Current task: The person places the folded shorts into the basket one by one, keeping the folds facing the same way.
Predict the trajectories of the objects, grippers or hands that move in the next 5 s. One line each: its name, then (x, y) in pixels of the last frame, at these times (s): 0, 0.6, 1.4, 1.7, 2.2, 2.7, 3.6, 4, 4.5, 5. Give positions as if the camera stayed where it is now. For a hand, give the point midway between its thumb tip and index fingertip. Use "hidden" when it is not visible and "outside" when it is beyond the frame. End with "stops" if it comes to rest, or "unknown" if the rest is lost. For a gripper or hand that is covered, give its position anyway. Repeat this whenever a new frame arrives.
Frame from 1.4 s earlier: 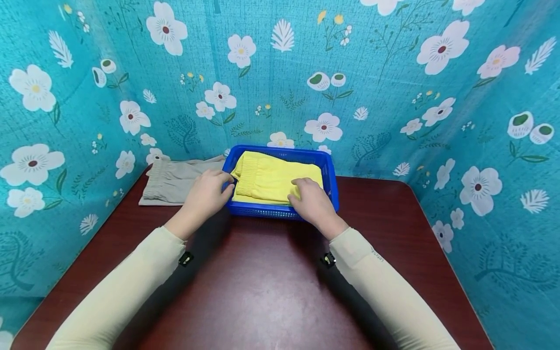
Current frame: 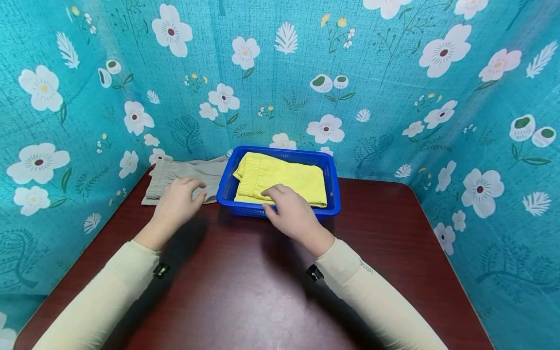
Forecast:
folded gray shorts: (184, 176) (184, 176) (184, 176) (184, 176) (189, 182) (189, 183) (184, 189) (183, 193) (182, 199) (180, 207)
left hand: (209, 190) (202, 189) (192, 178) (192, 180) (189, 188) (188, 192) (181, 201) (179, 204) (177, 211) (174, 218)
right hand: (267, 201) (249, 217) (241, 224) (240, 225) (238, 227) (240, 228) (236, 231) stops

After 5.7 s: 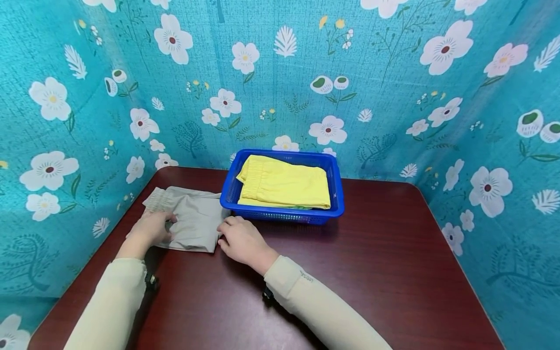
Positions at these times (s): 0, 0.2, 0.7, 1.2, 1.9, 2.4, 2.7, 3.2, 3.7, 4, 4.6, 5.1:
folded gray shorts: (181, 219) (181, 222) (181, 226) (183, 229) (184, 234) (187, 238) (189, 239) (195, 242) (200, 243) (204, 244) (211, 246) (217, 247)
left hand: (178, 229) (178, 232) (177, 237) (176, 240) (177, 246) (180, 248) (185, 250) (191, 252) (196, 254) (201, 256) (207, 258) (214, 260)
right hand: (223, 235) (220, 234) (210, 240) (207, 246) (208, 253) (212, 256) (217, 258) (224, 261) (231, 262) (235, 263) (243, 265) (250, 266)

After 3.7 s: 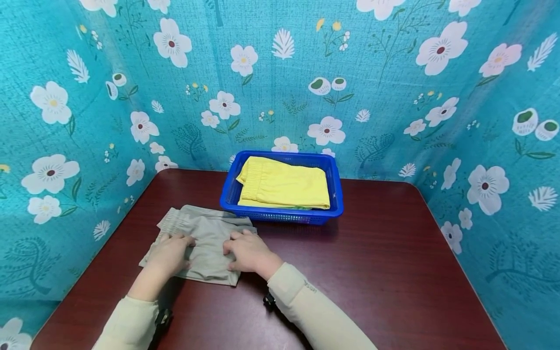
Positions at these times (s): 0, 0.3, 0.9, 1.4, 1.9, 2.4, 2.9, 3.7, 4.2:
folded gray shorts: (200, 244) (204, 245) (211, 247) (217, 248) (224, 249) (231, 251) (239, 251) (250, 253) (258, 255)
left hand: (197, 256) (201, 257) (208, 259) (214, 261) (222, 262) (228, 263) (237, 264) (247, 266) (256, 267)
right hand: (231, 263) (235, 264) (243, 266) (250, 267) (258, 268) (265, 268) (273, 270) (283, 271) (292, 272)

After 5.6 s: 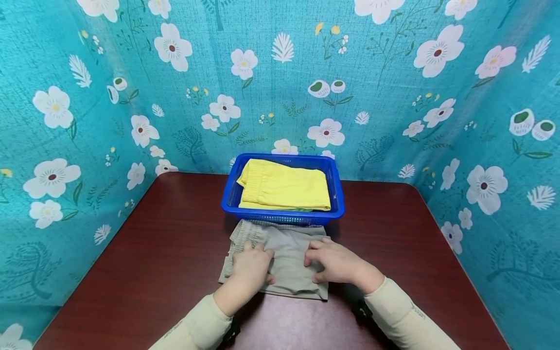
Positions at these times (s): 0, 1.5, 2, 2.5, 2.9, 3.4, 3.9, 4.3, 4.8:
left hand: (277, 271) (265, 258) (261, 244) (249, 238) (245, 238) (250, 239) (256, 242) (256, 244) (260, 246)
right hand: (314, 275) (315, 275) (317, 267) (322, 252) (328, 249) (333, 255) stops

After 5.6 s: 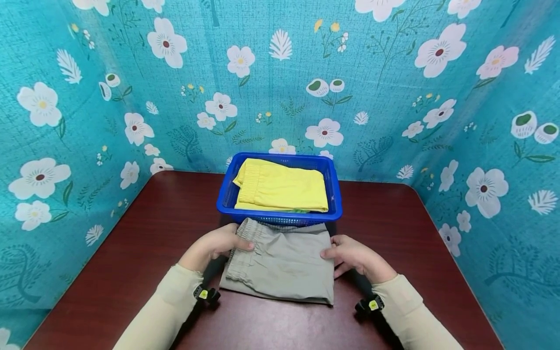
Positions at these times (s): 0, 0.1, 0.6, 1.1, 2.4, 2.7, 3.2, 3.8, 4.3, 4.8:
folded gray shorts: (280, 261) (280, 261) (279, 262) (280, 263) (282, 262) (280, 256) (279, 243) (275, 228) (273, 212) (272, 196)
left hand: (259, 243) (259, 244) (257, 238) (252, 236) (253, 229) (248, 225) (245, 213) (237, 203) (237, 189) (236, 170)
right hand: (326, 253) (324, 252) (322, 253) (323, 253) (327, 245) (328, 239) (330, 226) (325, 209) (323, 195) (324, 178)

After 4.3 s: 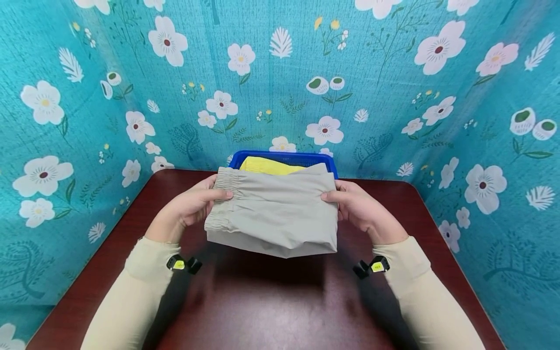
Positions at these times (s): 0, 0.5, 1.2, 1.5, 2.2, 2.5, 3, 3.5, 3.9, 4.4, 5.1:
folded gray shorts: (274, 209) (273, 194) (280, 172) (280, 167) (281, 162) (281, 161) (281, 165) (281, 168) (281, 172) (280, 174) (280, 177)
left hand: (238, 187) (237, 168) (244, 148) (246, 144) (248, 139) (250, 140) (251, 143) (252, 148) (252, 153) (252, 157) (254, 160)
right hand: (323, 192) (324, 176) (329, 156) (328, 151) (326, 150) (326, 152) (326, 156) (324, 159) (324, 163) (323, 166) (323, 171)

